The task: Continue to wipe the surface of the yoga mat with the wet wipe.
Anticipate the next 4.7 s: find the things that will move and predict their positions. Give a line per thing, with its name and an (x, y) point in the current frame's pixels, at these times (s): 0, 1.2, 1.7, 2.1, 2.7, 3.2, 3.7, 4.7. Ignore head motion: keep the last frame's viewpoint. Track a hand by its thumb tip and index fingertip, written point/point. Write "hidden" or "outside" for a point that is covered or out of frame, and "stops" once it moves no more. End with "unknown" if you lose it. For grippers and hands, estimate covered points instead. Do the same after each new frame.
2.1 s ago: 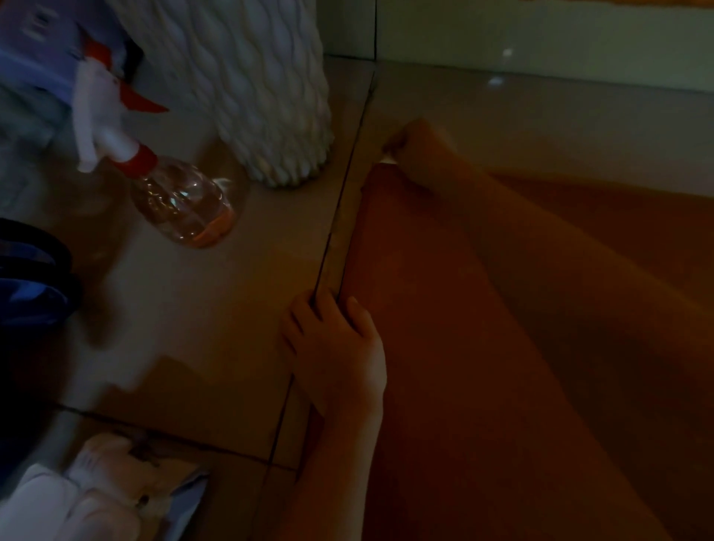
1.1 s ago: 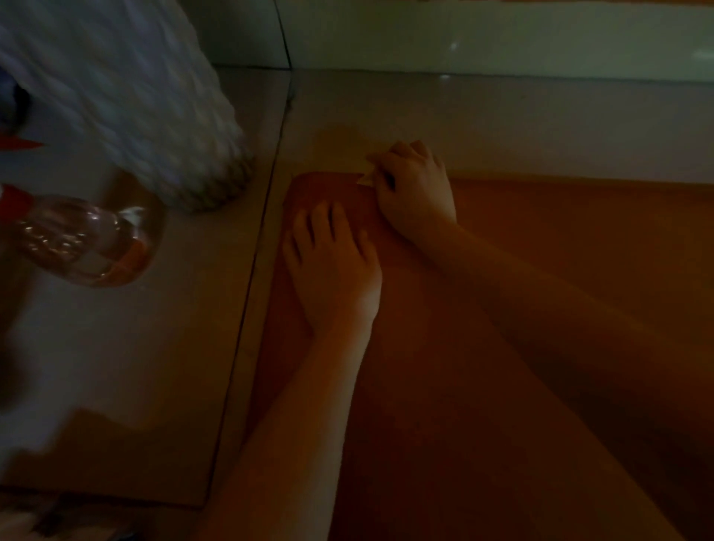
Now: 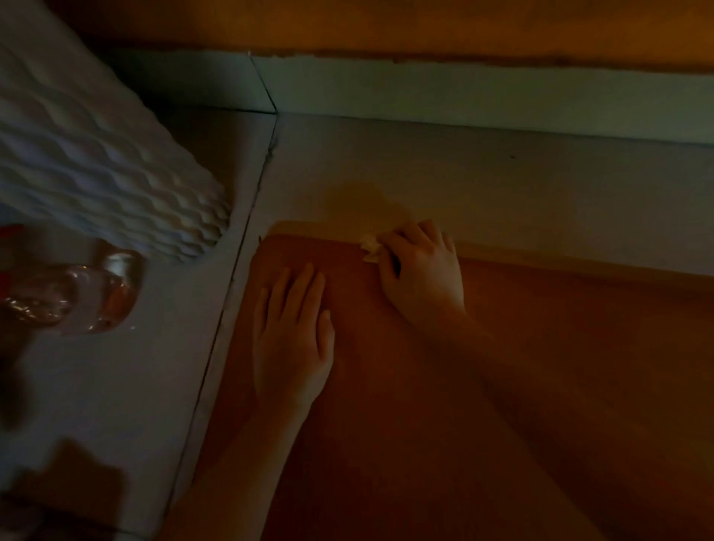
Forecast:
crumpled white wet wipe: (371, 249) (433, 252) (522, 252) (582, 265) (652, 275) (654, 275) (660, 274) (712, 287)
left hand: (321, 304)/(313, 273) (388, 296)/(386, 266) (404, 306)/(405, 275) (515, 292)/(507, 259) (581, 296)/(570, 277) (574, 303)/(572, 276) (581, 296)/(567, 283) (610, 300)/(589, 275)
right hand: (384, 247)/(381, 248) (443, 251)/(446, 254) (543, 255)/(538, 255) (604, 267)/(596, 263) (681, 286)/(667, 285) (684, 285)/(672, 282) (688, 284)/(679, 274) outside/(709, 299)

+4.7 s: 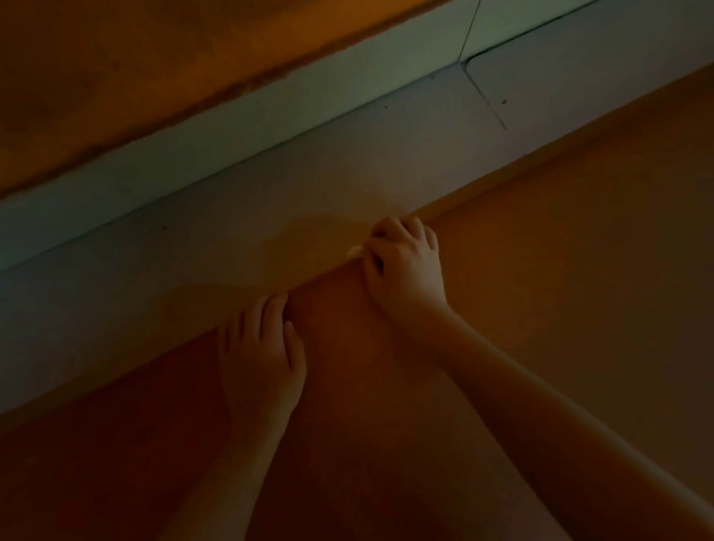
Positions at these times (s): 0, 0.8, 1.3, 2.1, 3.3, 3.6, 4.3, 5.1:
crumpled white wet wipe: (356, 252) (428, 206) (425, 219) (539, 165) (527, 166) (527, 166) (599, 133) (636, 116)
left hand: (282, 320)/(275, 297) (390, 233)/(380, 235) (394, 236)/(383, 246) (394, 234)/(385, 239) (487, 158)/(471, 165) (490, 157)/(473, 167) (504, 142)/(477, 159) (591, 114)/(570, 127)
right hand: (365, 249)/(366, 259) (446, 212)/(443, 208) (442, 213)/(431, 212) (565, 155)/(541, 162) (552, 158)/(539, 153) (553, 159)/(535, 156) (629, 122)/(600, 132) (658, 111)/(640, 106)

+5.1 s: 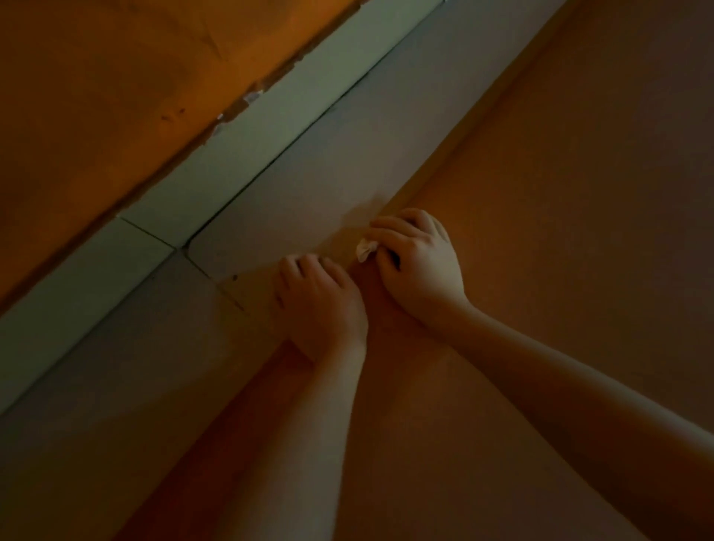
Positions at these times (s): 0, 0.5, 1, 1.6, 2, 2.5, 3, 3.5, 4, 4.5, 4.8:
crumpled white wet wipe: (366, 250) (425, 178) (442, 165) (443, 165) (444, 161) (442, 159) (504, 83) (525, 75) (523, 66) stops
left hand: (318, 267)/(318, 272) (322, 262)/(322, 278) (326, 267)/(319, 276) (408, 173)/(400, 176) (410, 173)/(402, 182) (412, 167)/(401, 180) (412, 159)/(399, 179) (411, 165)/(397, 184) (480, 75)/(468, 87) (480, 87)/(468, 99) (484, 74)/(470, 95)
right hand: (380, 242)/(368, 235) (443, 168)/(427, 174) (460, 156)/(446, 157) (459, 157)/(441, 156) (457, 156)/(445, 150) (455, 150)/(444, 153) (522, 78)/(506, 89) (536, 66)/(520, 69) (525, 59)/(521, 70) stops

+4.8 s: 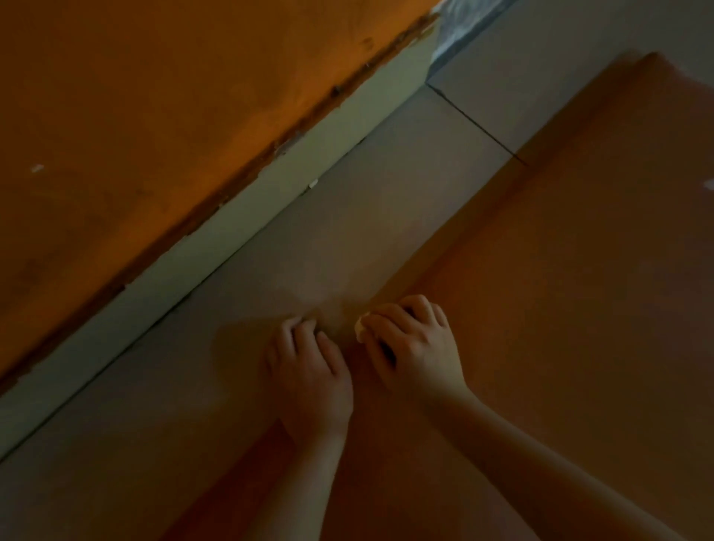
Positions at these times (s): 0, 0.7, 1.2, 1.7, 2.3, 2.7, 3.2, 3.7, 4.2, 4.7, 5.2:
crumpled white wet wipe: (361, 328) (435, 253) (460, 225) (460, 222) (459, 232) (545, 147) (541, 149) (543, 146) (554, 136) (613, 81) (623, 67)
left hand: (317, 334)/(316, 331) (315, 338)/(312, 332) (335, 327)/(326, 325) (429, 255)/(419, 260) (429, 253)/(419, 262) (433, 251)/(417, 257) (516, 181)/(500, 191) (520, 185)/(504, 196) (514, 184)/(492, 198) (528, 181)/(503, 190) (573, 170)/(551, 164)
right hand: (366, 327)/(364, 323) (445, 261)/(437, 259) (468, 214)/(469, 227) (466, 216)/(468, 222) (466, 225)/(459, 227) (566, 139)/(556, 147) (554, 144)/(545, 144) (554, 141)/(544, 146) (564, 123)/(556, 139) (630, 68)/(618, 79) (640, 60)/(629, 66)

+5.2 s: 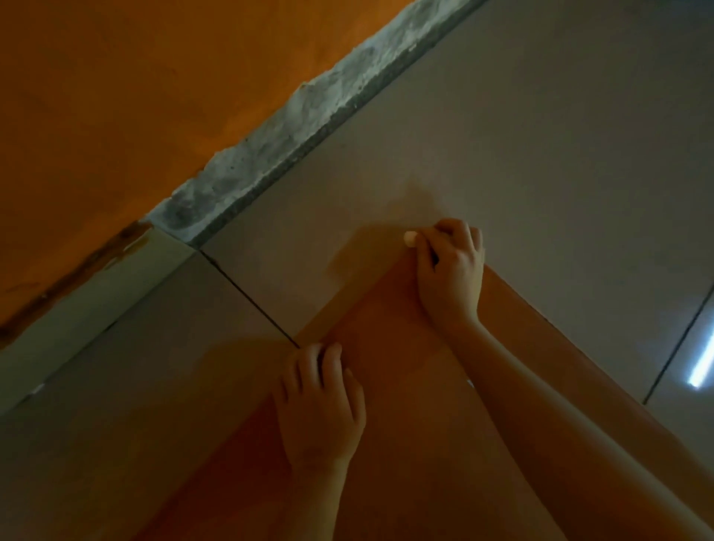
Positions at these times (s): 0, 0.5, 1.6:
crumpled white wet wipe: (411, 239) (418, 224) (511, 500)
left hand: (341, 368)/(331, 349) (339, 368)/(326, 349) outside/(387, 510)
right hand: (423, 237)/(418, 236) (436, 213)/(423, 221) (530, 507)/(520, 489)

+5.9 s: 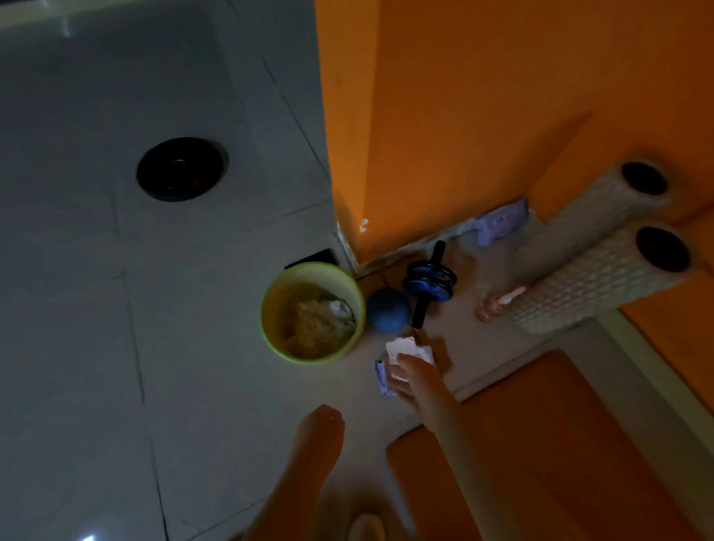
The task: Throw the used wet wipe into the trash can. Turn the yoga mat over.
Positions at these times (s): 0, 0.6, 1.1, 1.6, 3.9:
orange yoga mat: (547, 469) (547, 469) (547, 469) (547, 469) outside
left hand: (332, 414)/(335, 414) outside/(483, 538) outside outside outside
right hand: (395, 358)/(389, 360) outside outside outside outside

